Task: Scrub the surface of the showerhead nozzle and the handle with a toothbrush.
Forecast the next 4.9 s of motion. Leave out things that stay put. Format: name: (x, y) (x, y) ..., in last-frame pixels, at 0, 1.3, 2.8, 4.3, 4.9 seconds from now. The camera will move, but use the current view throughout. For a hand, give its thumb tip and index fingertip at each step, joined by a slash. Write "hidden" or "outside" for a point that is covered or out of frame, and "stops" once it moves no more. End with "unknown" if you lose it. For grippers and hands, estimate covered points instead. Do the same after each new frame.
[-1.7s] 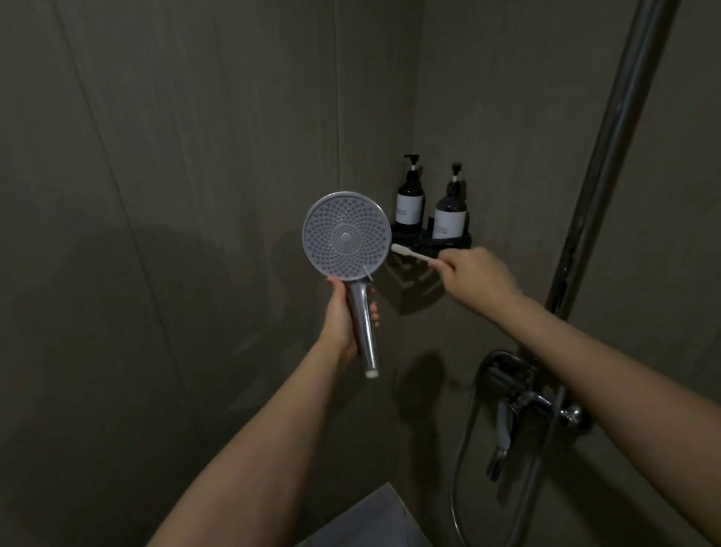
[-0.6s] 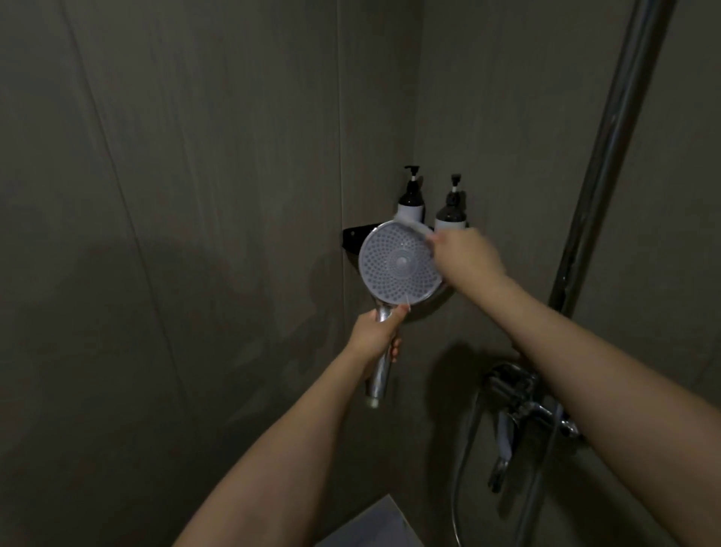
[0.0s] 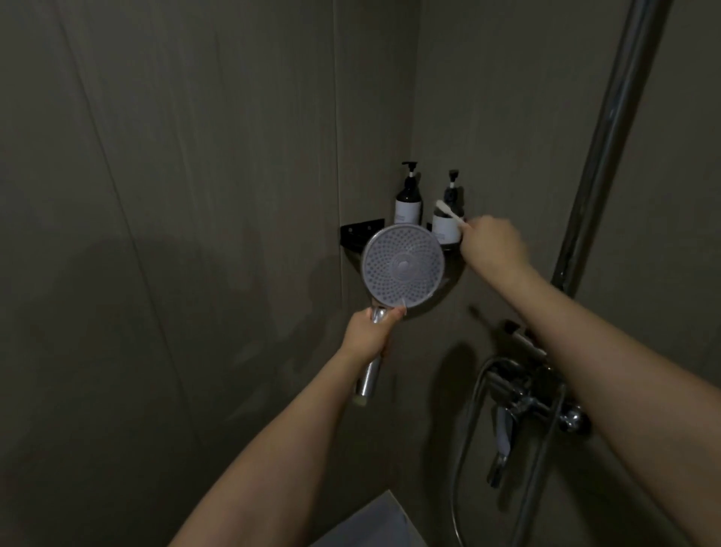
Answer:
round chrome handheld showerhead: (400, 279) (387, 278) (446, 411) (452, 411) (447, 414)
white toothbrush: (460, 221) (510, 219) (477, 425) (486, 423) (478, 428)
left hand: (403, 308)/(390, 324) (399, 302)/(397, 320) (470, 453)/(467, 445) (474, 454)/(470, 446) (465, 454)/(462, 445)
right hand: (464, 228)/(462, 239) (513, 227)/(496, 239) (514, 374)/(508, 378) (508, 372)/(500, 374) (505, 374)/(509, 382)

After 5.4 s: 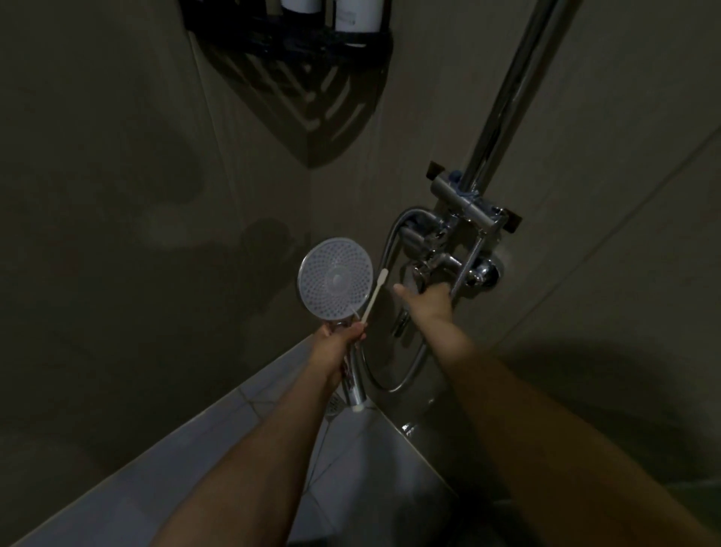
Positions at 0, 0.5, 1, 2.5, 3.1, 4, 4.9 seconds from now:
round chrome handheld showerhead: (337, 291) (340, 290) (339, 291) (303, 300) (311, 288) (309, 90) outside
white toothbrush: (373, 299) (376, 300) (375, 301) (407, 360) (374, 307) (386, 13) outside
left hand: (363, 327)/(359, 320) (364, 327)/(360, 319) (363, 329)/(359, 319) (335, 327)/(331, 320) (344, 320)/(342, 309) (335, 158)/(324, 164) (249, 81)/(219, 74)
right hand: (397, 284)/(423, 286) (410, 290)/(415, 296) (410, 290)/(414, 298) (409, 374)/(405, 370) (377, 317)/(375, 328) (387, 22)/(387, 64) outside

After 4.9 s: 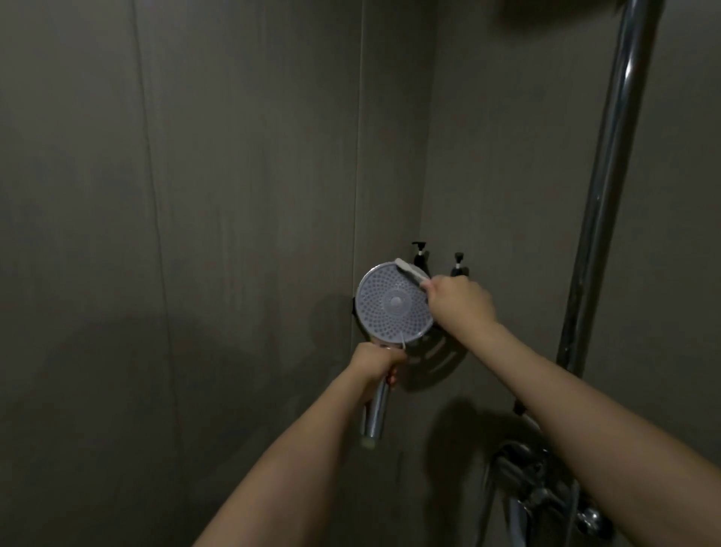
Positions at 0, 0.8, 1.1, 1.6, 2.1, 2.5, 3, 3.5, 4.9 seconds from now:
round chrome handheld showerhead: (393, 315) (385, 315) (379, 320) (380, 316) (379, 313) (376, 310) (371, 310) (367, 314) (368, 306)
white toothbrush: (424, 281) (422, 291) (399, 322) (413, 297) (403, 297) (409, 293) (397, 311) (390, 337) (403, 317)
left hand: (406, 362)/(397, 362) (394, 359)/(386, 360) (392, 363)/(382, 363) (391, 360)/(383, 360) (388, 361)/(380, 359) (386, 355)/(376, 355) (383, 355)/(372, 356) stops
right hand: (425, 283)/(425, 290) (423, 298)/(413, 314) (412, 311)/(409, 323) (417, 301)/(415, 317) (411, 296)/(403, 302) (412, 305)/(403, 311) (405, 309)/(404, 323) (407, 323)/(405, 336) (419, 305)/(418, 312)

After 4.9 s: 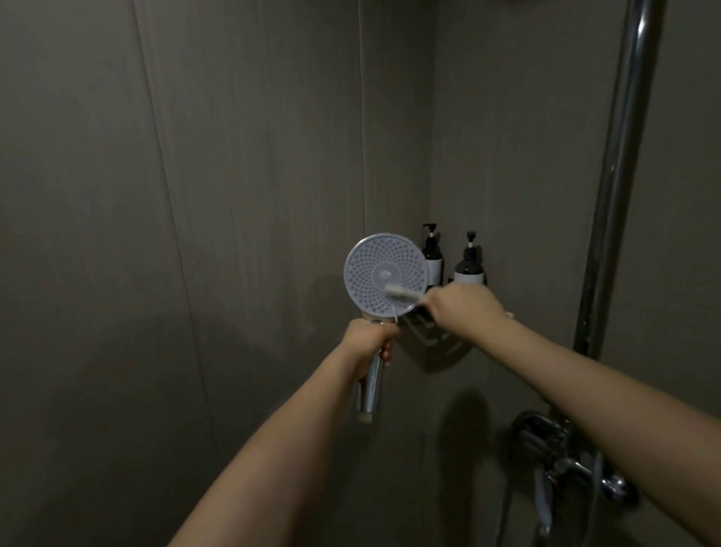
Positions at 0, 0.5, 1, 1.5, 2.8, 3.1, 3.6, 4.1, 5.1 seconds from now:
round chrome handheld showerhead: (384, 289) (391, 291) (396, 298) (391, 293) (395, 311) (394, 305) (385, 299) stops
white toothbrush: (419, 298) (413, 284) (400, 277) (406, 304) (428, 254) (416, 278) (425, 295) (418, 331) (427, 359)
left hand: (399, 335)/(389, 337) (400, 339)/(391, 338) (399, 347)/(389, 345) (398, 340)/(389, 340) (395, 357)/(386, 353) (400, 352)/(389, 349) (397, 345)/(387, 344) (400, 350)/(390, 351) (392, 336)/(408, 336)
right hand: (434, 285)/(434, 292) (421, 280)/(425, 283) (406, 277)/(411, 274) (407, 305)/(423, 310) (433, 255)/(440, 262) (420, 279)/(426, 284) (431, 298)/(428, 305) (439, 313)/(436, 322) (427, 357)/(445, 376)

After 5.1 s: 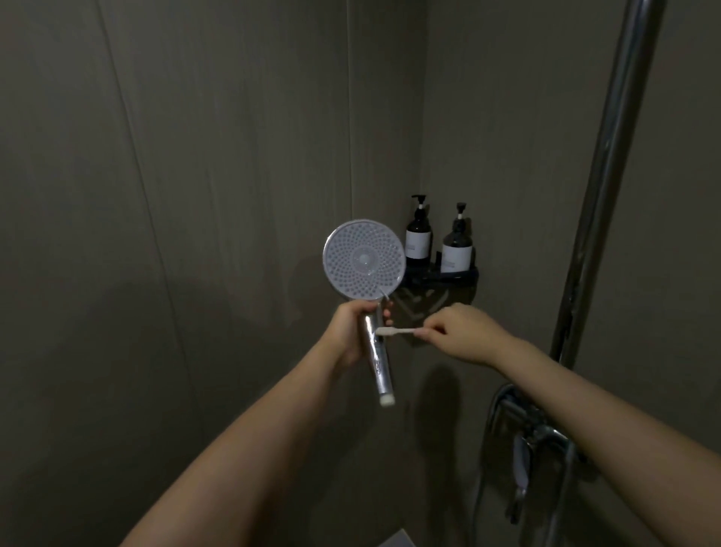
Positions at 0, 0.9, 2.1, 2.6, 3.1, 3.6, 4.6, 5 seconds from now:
round chrome handheld showerhead: (366, 274) (364, 259) (351, 258) (354, 254) (355, 273) (388, 283) (398, 277) (374, 230)
white toothbrush: (412, 330) (407, 329) (401, 375) (399, 370) (430, 270) (393, 253) (450, 241) (428, 254)
left hand: (377, 307)/(393, 307) (370, 302)/(384, 301) (346, 262)/(376, 287) (347, 257)/(376, 287) (350, 276)/(376, 306) (385, 286)/(397, 320) (396, 280)/(410, 313) (372, 234)/(388, 261)
right hand: (413, 328)/(430, 348) (404, 327)/(414, 339) (395, 372)/(406, 376) (398, 367)/(407, 369) (425, 273)/(441, 302) (398, 245)/(408, 252) (448, 243)/(440, 262) (434, 257)/(427, 259)

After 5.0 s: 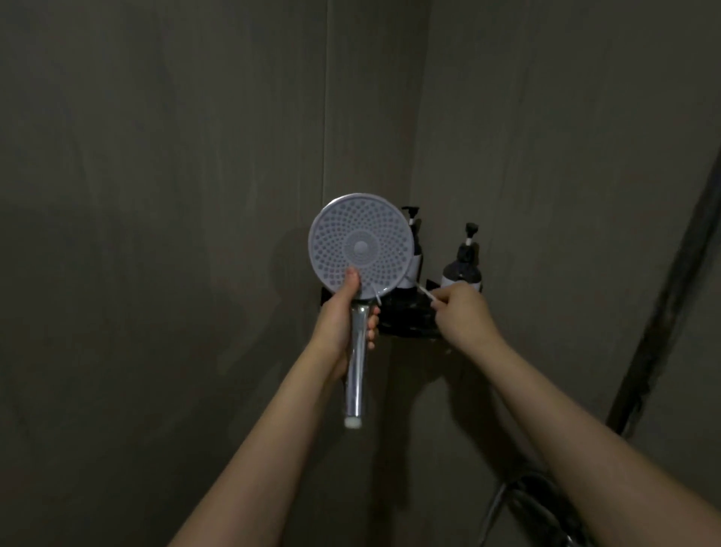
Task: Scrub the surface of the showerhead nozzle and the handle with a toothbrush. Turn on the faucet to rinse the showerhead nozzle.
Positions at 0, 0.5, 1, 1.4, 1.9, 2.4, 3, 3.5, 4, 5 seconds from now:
round chrome handheld showerhead: (360, 261) (358, 214) (361, 223) (416, 281) (427, 507) outside outside outside outside outside
white toothbrush: (428, 293) (388, 302) (393, 308) (397, 314) (405, 326) hidden hidden hidden hidden hidden
left hand: (357, 266)/(380, 310) (352, 217)/(372, 252) (355, 226)/(375, 256) (412, 289)/(437, 321) outside/(460, 530) outside outside outside outside outside
right hand: (439, 300)/(427, 299) (390, 302)/(392, 302) (388, 267)/(384, 283) (421, 309)/(414, 311) (449, 538)/(439, 506) outside outside/(518, 546) outside/(514, 543) stops

